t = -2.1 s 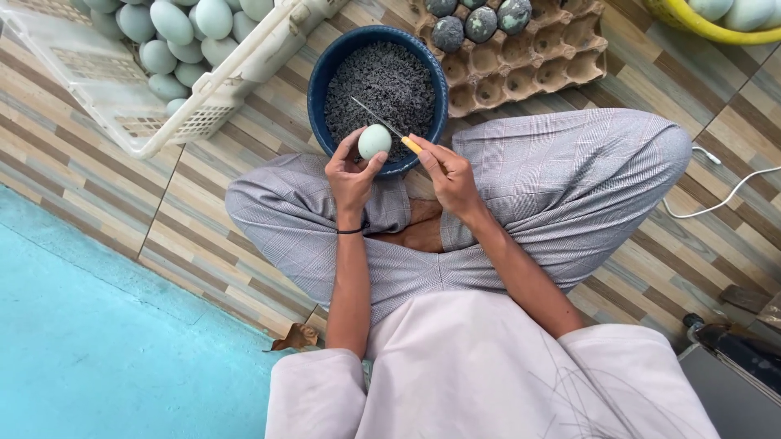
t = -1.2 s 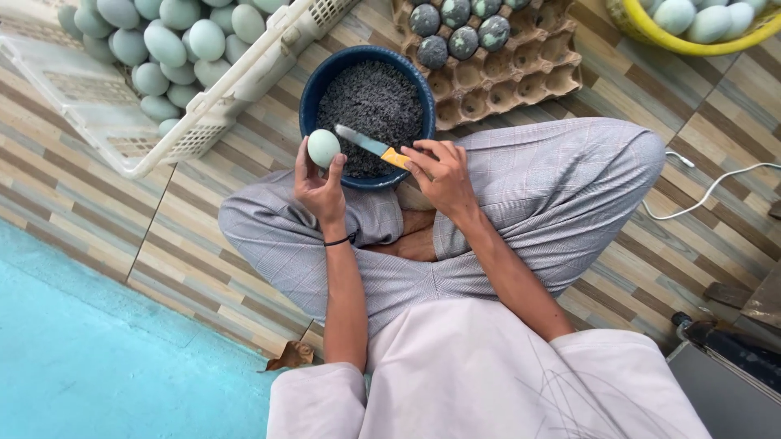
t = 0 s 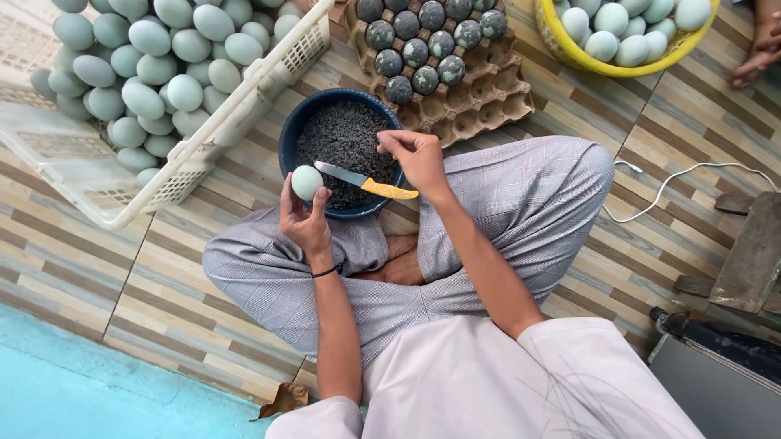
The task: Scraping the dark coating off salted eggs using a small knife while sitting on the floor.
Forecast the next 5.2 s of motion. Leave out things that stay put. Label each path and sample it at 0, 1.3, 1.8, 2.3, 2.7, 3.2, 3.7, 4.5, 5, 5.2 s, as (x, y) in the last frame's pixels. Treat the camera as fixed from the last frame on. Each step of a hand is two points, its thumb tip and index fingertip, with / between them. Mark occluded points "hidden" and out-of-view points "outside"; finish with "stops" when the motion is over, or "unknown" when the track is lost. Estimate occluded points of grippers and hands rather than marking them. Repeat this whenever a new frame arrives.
pale blue-green egg: (306, 183) (306, 187) (301, 202) (295, 201) (293, 195) (288, 180) (301, 179) (315, 189) (316, 179) (310, 177)
small knife with yellow handle: (366, 183) (366, 183) (366, 183) (366, 183) (350, 193) (339, 178) (345, 176) (360, 174) (366, 157) (356, 163)
left hand: (325, 186)/(290, 174) (321, 191)/(287, 179) (318, 211)/(286, 194) (311, 210)/(279, 193) (310, 203)/(280, 186) (300, 187)/(276, 171) (311, 185)/(288, 171) (326, 197)/(297, 175) (323, 188)/(302, 166) (317, 187)/(295, 162)
right hand: (380, 138)/(376, 134) (362, 129)/(358, 133) (571, 247)/(509, 202) (575, 278)/(534, 227) (381, 194)/(399, 150) (360, 191)/(380, 145) (367, 189)/(371, 172) (382, 189)/(374, 192) (385, 175)/(377, 169) (378, 177)/(370, 171)

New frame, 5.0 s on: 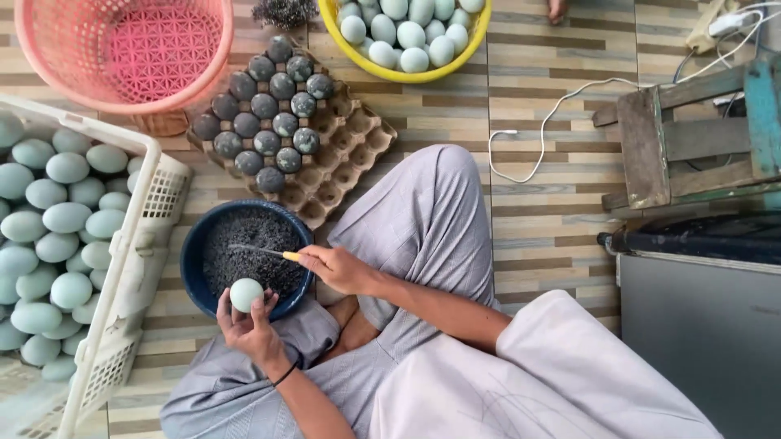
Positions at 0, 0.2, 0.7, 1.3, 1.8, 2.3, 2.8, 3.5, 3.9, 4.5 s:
small knife with yellow handle: (281, 254) (274, 263) (277, 258) (276, 258) (272, 269) (265, 283) (262, 302) (262, 284) (264, 299) (264, 295)
left hand: (257, 300)/(227, 291) (250, 303)/(219, 291) (268, 297)/(230, 285) (265, 296)/(224, 290) (275, 298)/(231, 291) (276, 295)/(234, 287) (267, 297)/(236, 287) (267, 299)/(237, 288) (262, 301)/(238, 289) (255, 300)/(237, 287)
right hand: (303, 263)/(296, 259) (297, 268)/(289, 265) (301, 264)/(292, 259) (298, 262)/(289, 259) (298, 273)/(284, 264) (291, 283)/(275, 277) (289, 299)/(274, 292) (289, 282)/(274, 275) (290, 297)/(274, 290) (292, 292)/(274, 286)

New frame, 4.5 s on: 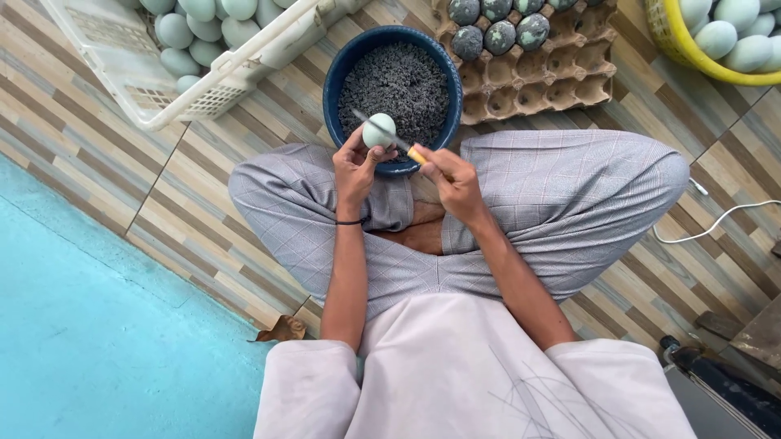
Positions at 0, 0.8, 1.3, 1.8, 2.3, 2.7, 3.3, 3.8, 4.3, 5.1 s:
pale blue-green egg: (378, 132) (383, 132) (381, 134) (351, 118) (348, 121) (358, 123) (349, 126) (344, 130) (330, 130) (343, 134)
small knife with yellow handle: (405, 148) (410, 142) (411, 139) (454, 138) (432, 135) (429, 155) stops
left hand: (383, 145)/(374, 120) (388, 147)/(377, 120) (387, 148)/(376, 121) (358, 126)/(351, 117) (355, 131)/(348, 119) (366, 136)/(352, 111) (358, 137)/(347, 119) (354, 139)/(344, 124) (335, 139)/(330, 132) (347, 143)/(343, 133)
right hand: (423, 165)/(414, 146) (425, 160)/(418, 142) (427, 157)/(418, 141) (440, 155)/(438, 154) (439, 146)/(434, 138) (454, 61)/(452, 90) (484, 68)/(466, 82) (442, 113)/(434, 105) (436, 91)/(434, 90) (435, 79)/(442, 105)

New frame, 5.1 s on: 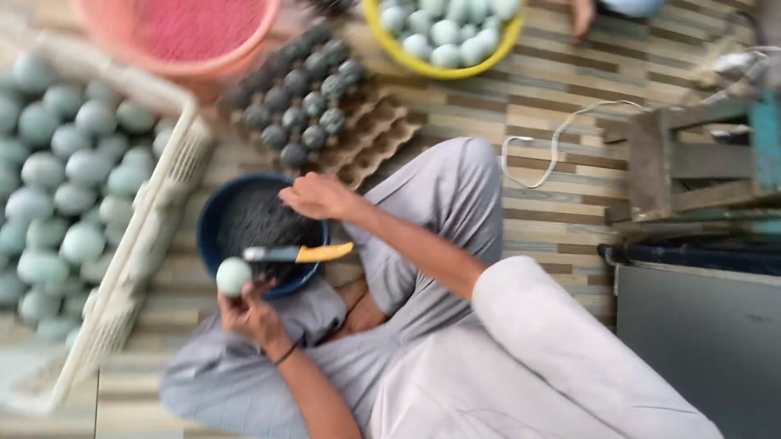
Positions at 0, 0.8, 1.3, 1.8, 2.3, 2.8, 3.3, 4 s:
pale blue-green egg: (233, 277) (232, 275) (240, 272) (239, 270) (239, 267) (238, 273) (243, 300) (238, 299)
left hand: (240, 283)/(234, 276) (242, 281)/(232, 273) (249, 279)/(234, 267) (249, 276)/(232, 266) (248, 273)/(226, 264) (248, 280)/(228, 270) (257, 307)/(241, 299) (252, 307)/(235, 296)
right hand: (279, 194)/(302, 206) (280, 221)/(294, 225) (280, 201)/(289, 223) (296, 188)/(266, 193) (270, 207)/(292, 229) (290, 193)/(261, 206) (378, 189)/(333, 178) (479, 245)/(455, 217)

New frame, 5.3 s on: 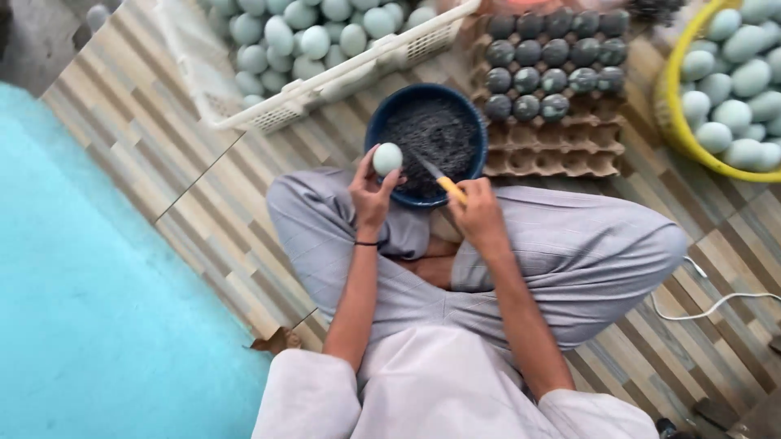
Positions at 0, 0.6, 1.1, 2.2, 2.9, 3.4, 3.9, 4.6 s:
pale blue-green egg: (387, 159) (405, 148) (404, 144) (408, 145) (412, 145) stops
small knife with yellow handle: (441, 178) (467, 143) (433, 159) (440, 158) (438, 161) (445, 158) (447, 149) (442, 163)
left hand: (397, 171)/(376, 145) (412, 160)/(399, 135) (410, 155)/(399, 130) (411, 157)/(401, 132) (415, 158)/(405, 132) (415, 159)/(405, 133) (417, 159)/(406, 132) (423, 163)/(407, 134)
right hand: (451, 199)/(456, 188) (470, 165)/(466, 158) (445, 179)/(435, 157) (451, 177)/(441, 154) (447, 180)/(440, 157) (457, 178)/(446, 155) (456, 172)/(450, 149) (454, 179)/(444, 159)

